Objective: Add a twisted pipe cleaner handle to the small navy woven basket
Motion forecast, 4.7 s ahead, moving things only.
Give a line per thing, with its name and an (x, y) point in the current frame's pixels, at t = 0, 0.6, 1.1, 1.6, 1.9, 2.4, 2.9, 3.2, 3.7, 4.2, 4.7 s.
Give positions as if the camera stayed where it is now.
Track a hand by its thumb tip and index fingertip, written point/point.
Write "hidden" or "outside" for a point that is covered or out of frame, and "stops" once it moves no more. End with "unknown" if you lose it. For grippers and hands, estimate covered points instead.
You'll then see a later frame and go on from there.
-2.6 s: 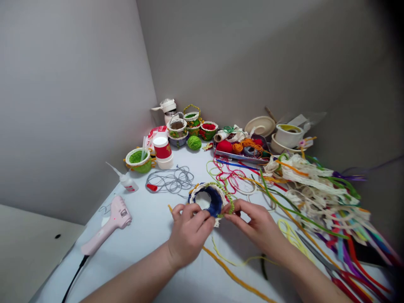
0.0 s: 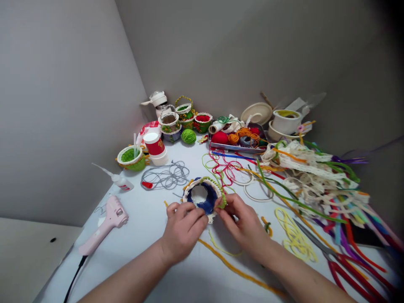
left hand: (204, 220)/(207, 218) (204, 223)/(207, 220) (202, 222)/(206, 220) (202, 215)/(202, 220) (199, 213)/(200, 221) unknown
right hand: (219, 209)/(218, 207) (218, 219)/(214, 220) (215, 225)/(212, 225) (217, 224)/(211, 225) (215, 224)/(211, 228) (216, 228)/(211, 229) (218, 222)/(212, 223) (219, 218)/(214, 223) (218, 222)/(214, 226) (215, 213)/(215, 219) (211, 190)/(212, 193)

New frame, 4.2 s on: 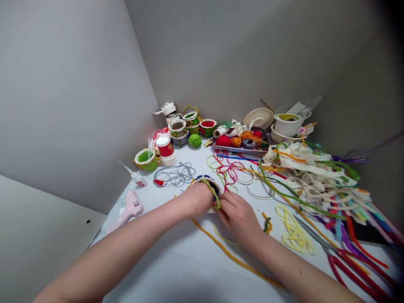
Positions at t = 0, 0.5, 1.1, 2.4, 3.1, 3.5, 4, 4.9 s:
navy woven basket with twisted handle: (208, 187) (202, 189) (202, 188) (204, 175) (206, 181) stops
right hand: (217, 204)/(217, 210) (213, 185)/(214, 188) (213, 184)/(214, 188) (222, 184)/(220, 182) (223, 184)/(220, 178) (226, 175)/(223, 173) (214, 177)/(219, 179) (227, 187)/(222, 175)

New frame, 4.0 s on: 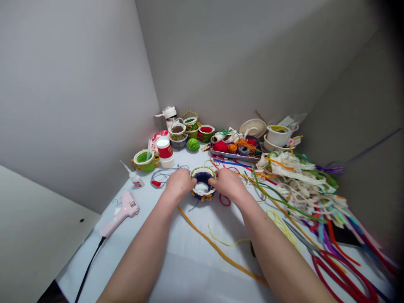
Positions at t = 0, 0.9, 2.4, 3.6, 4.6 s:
left hand: (193, 179)/(190, 181) (199, 202)/(188, 170) (201, 199)/(195, 179) stops
right hand: (211, 180)/(216, 182) (223, 190)/(219, 179) (325, 170)/(320, 163) outside outside

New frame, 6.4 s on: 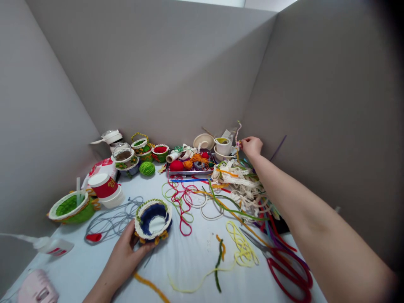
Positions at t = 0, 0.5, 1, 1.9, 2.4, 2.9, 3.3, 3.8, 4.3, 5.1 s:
long orange pipe cleaner: (153, 287) (153, 287) (153, 287) (153, 287) (153, 287) outside outside (238, 225) (236, 221) hidden
pink and yellow pipe cleaner flower: (238, 143) (254, 134) (257, 146) (307, 161) (290, 167) (274, 151) (240, 179) stops
short dark green pipe cleaner: (218, 263) (218, 263) (218, 263) (218, 263) (218, 263) (218, 263) (218, 263) (218, 263) (218, 263) (239, 245)
left hand: (153, 239)/(144, 217) (154, 239)/(147, 218) (154, 239)/(147, 216) (136, 238)/(122, 210) outside/(176, 293) outside outside (221, 220)/(228, 211) (228, 223)/(228, 217) (233, 248)/(233, 247)
right hand: (241, 139)/(242, 140) (264, 133)/(261, 133) (268, 149)/(268, 147) (333, 172)/(342, 168) (312, 180)/(317, 175) (290, 164)/(286, 162) (238, 212)/(229, 208) (234, 230)/(229, 223) (227, 244)/(227, 247) (229, 214)/(227, 213)

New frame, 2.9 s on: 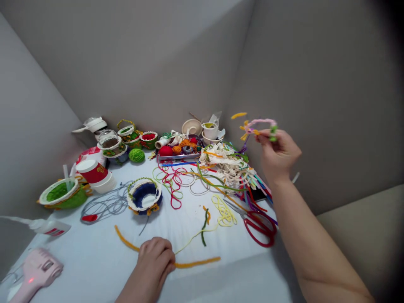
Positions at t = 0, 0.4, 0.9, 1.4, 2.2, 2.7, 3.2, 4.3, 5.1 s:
long orange pipe cleaner: (176, 265) (176, 260) (213, 186) (215, 187) hidden hidden hidden hidden hidden
pink and yellow pipe cleaner flower: (250, 129) (224, 159) stops
short orange pipe cleaner: (208, 215) (208, 215) hidden hidden hidden (178, 248) (178, 235) (180, 241) (183, 241)
short dark green pipe cleaner: (203, 228) (203, 228) (203, 228) (203, 228) (219, 208) (216, 209) stops
left hand: (172, 262)/(174, 265) (173, 263)/(179, 263) (203, 188)/(210, 181) (211, 193)/(211, 188) (216, 212)/(217, 213) (180, 246)/(181, 246) (173, 247)/(174, 246) (170, 260)/(172, 258) (181, 261)/(184, 245)
right hand: (260, 137)/(258, 136) (220, 184)/(212, 181) (217, 199)/(214, 194) (211, 210)/(212, 213) (211, 185)/(210, 184) (185, 240)/(179, 244) (183, 229)/(182, 232) (186, 220)/(183, 227) (185, 222)/(187, 229)

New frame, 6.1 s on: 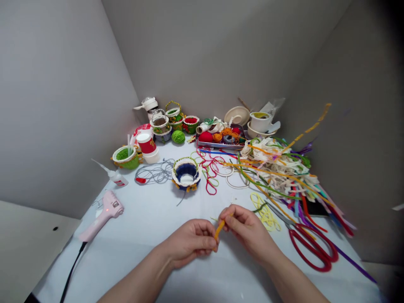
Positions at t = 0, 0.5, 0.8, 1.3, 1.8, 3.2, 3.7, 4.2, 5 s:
short orange pipe cleaner: (219, 229) (205, 207) (212, 201) (205, 184) (209, 185) (206, 174) (206, 171) (206, 171) (208, 175)
left hand: (219, 247)/(216, 241) (212, 228)/(207, 221) (218, 215)/(213, 199) (204, 191)/(200, 185) (208, 185)/(209, 190) (208, 178)/(205, 177) (210, 175)/(203, 174) (209, 176)/(205, 175) (210, 179)/(200, 173)
right hand: (224, 216)/(222, 220) (229, 206)/(225, 207) (219, 195)/(208, 195) (209, 184)/(210, 187) (215, 182)/(215, 187) (210, 178)/(212, 179) (211, 173)/(211, 174) stops

